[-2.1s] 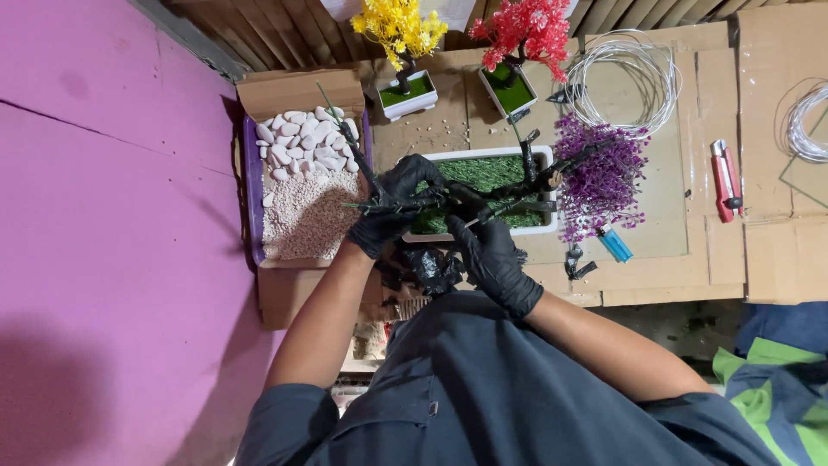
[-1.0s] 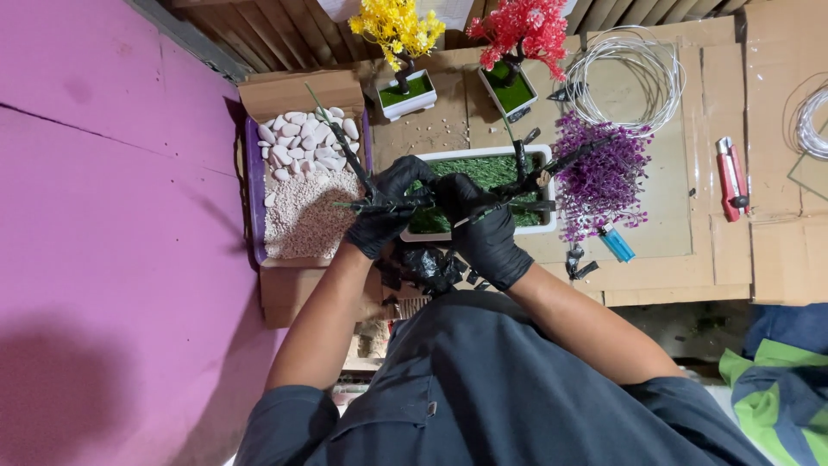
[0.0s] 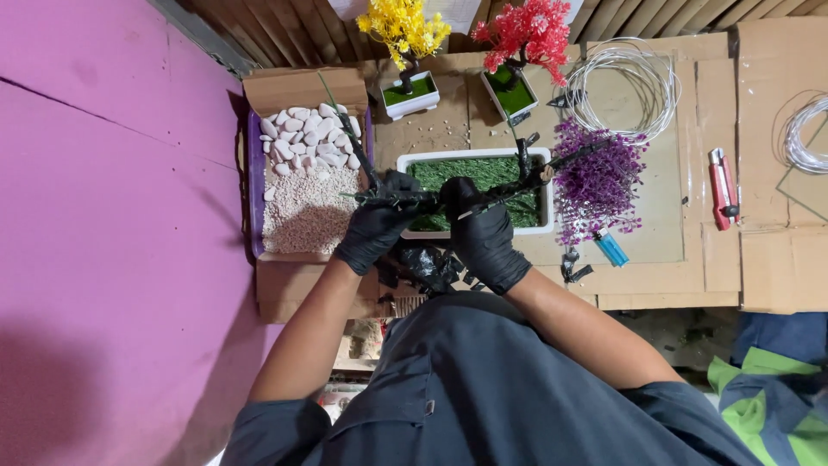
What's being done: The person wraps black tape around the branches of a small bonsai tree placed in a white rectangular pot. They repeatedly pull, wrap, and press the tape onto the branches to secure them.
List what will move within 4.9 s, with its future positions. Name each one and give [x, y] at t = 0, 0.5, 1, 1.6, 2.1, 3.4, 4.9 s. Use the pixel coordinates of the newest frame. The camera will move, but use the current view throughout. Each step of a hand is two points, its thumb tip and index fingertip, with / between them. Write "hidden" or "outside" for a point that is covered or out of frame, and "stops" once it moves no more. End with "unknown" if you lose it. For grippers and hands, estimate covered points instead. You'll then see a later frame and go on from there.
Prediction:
black tape strip: [420, 205] [419, 210] [410, 213] [398, 220] [400, 225] [451, 243] [470, 261]
left hand: [424, 209]/[418, 189] [424, 213]/[422, 202] [406, 224]/[397, 212] [377, 247]/[373, 237] [366, 259]/[372, 242] [470, 282]/[466, 279] [451, 199]/[432, 194]
right hand: [431, 186]/[447, 186] [433, 192]/[449, 184] [436, 227]/[447, 187] [443, 201]/[444, 189] [442, 202]/[449, 182] [451, 206]/[448, 199] [476, 203]/[475, 211]

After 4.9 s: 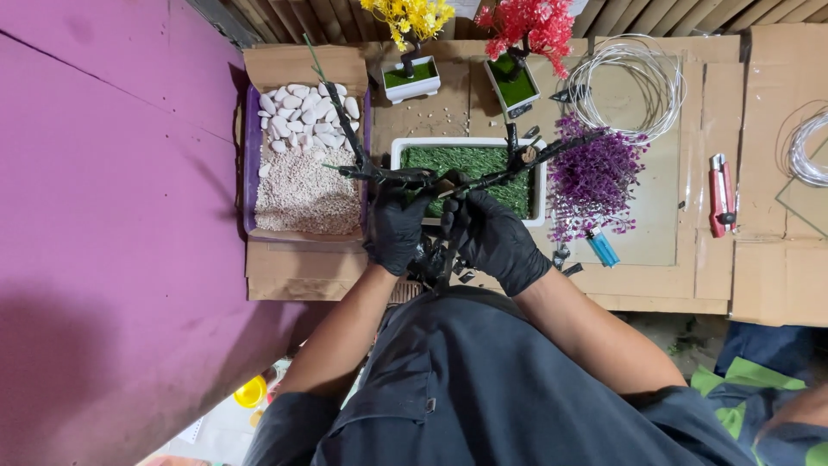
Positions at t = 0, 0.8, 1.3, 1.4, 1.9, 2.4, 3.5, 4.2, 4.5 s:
black tape strip: [452, 249] [470, 228] [457, 196] [457, 193] [445, 166] [460, 163] [422, 146] [411, 140] [406, 203]
left hand: [438, 186]/[419, 179] [439, 183]/[429, 180] [437, 181]/[415, 177] [436, 180]/[418, 177] [440, 177]/[419, 173] [435, 182]/[421, 176] [412, 178]/[416, 161] [404, 204]/[405, 194] [408, 229]/[397, 232]
right hand: [462, 191]/[461, 199] [563, 99]/[550, 83] [453, 202]/[435, 158] [453, 205]/[434, 164] [449, 179]/[438, 162] [451, 153]/[452, 148] [420, 142]/[425, 133] [465, 65]/[450, 53] [575, 103]/[559, 89]

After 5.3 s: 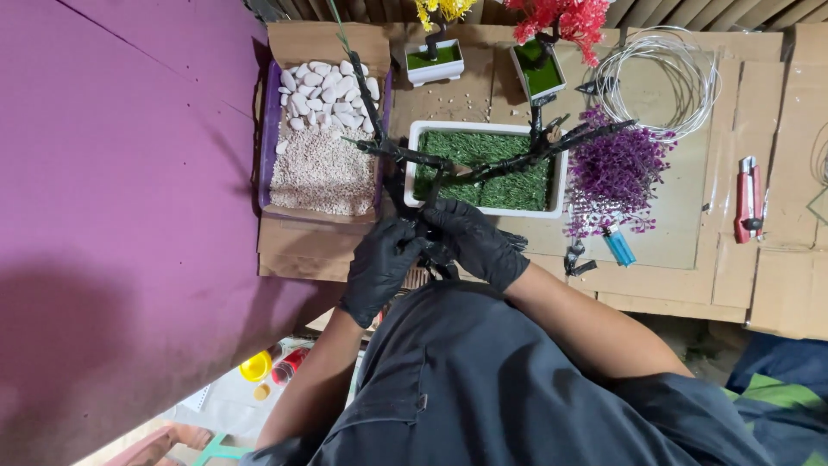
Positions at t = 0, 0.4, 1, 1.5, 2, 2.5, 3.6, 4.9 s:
black tape strip: [433, 192] [443, 196] [459, 211] [484, 207] [479, 195] hidden [461, 142] [425, 158]
left hand: [423, 237]/[413, 240] [409, 216]/[408, 217] [474, 171]/[466, 162] [463, 168]/[447, 160] [461, 171]/[447, 165] [455, 169]/[445, 161] [463, 164]/[446, 163] [429, 175]/[429, 172]
right hand: [420, 214]/[422, 217] [439, 217]/[437, 223] [484, 188]/[477, 189] [519, 186]/[512, 189] [644, 149]/[631, 151] [621, 81]/[547, 65] [460, 148]/[456, 139] [476, 74]/[459, 60]

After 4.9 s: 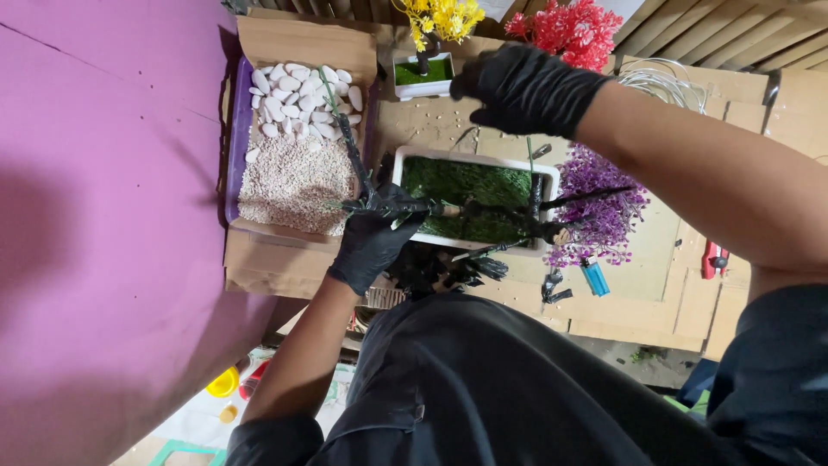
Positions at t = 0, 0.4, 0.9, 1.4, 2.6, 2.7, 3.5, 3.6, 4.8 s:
black tape strip: [411, 192] [409, 219] [414, 235] [432, 234] [449, 248] [449, 248] hidden hidden [462, 209]
left hand: [415, 213]/[415, 210] [411, 238]/[404, 235] [413, 264]/[400, 259] [440, 285]/[427, 283] [461, 215]/[453, 199] [461, 215]/[451, 200] [457, 209]/[441, 209] [451, 206]/[440, 211] [450, 203]/[438, 202]
right hand: [471, 114]/[454, 96] [707, 97]/[715, 83] [430, 274]/[429, 261] [427, 250]/[424, 258] [485, 235]/[482, 242] [485, 230]/[482, 234] [609, 203]/[610, 188] [698, 171]/[711, 147] [469, 220]/[471, 202]

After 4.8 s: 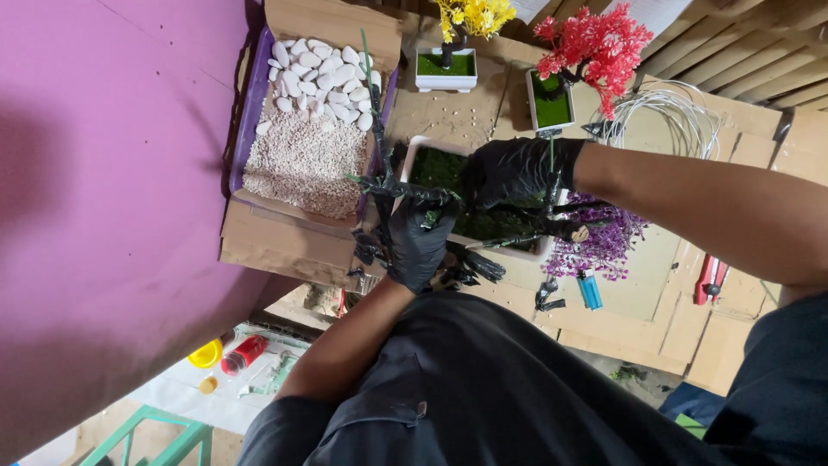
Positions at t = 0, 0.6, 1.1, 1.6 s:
black tape strip: [466, 205] [470, 182] [457, 175] [445, 172]
right hand: [472, 216]/[476, 198] [484, 164]/[473, 175] [462, 164]/[440, 146] [453, 160]/[433, 159]

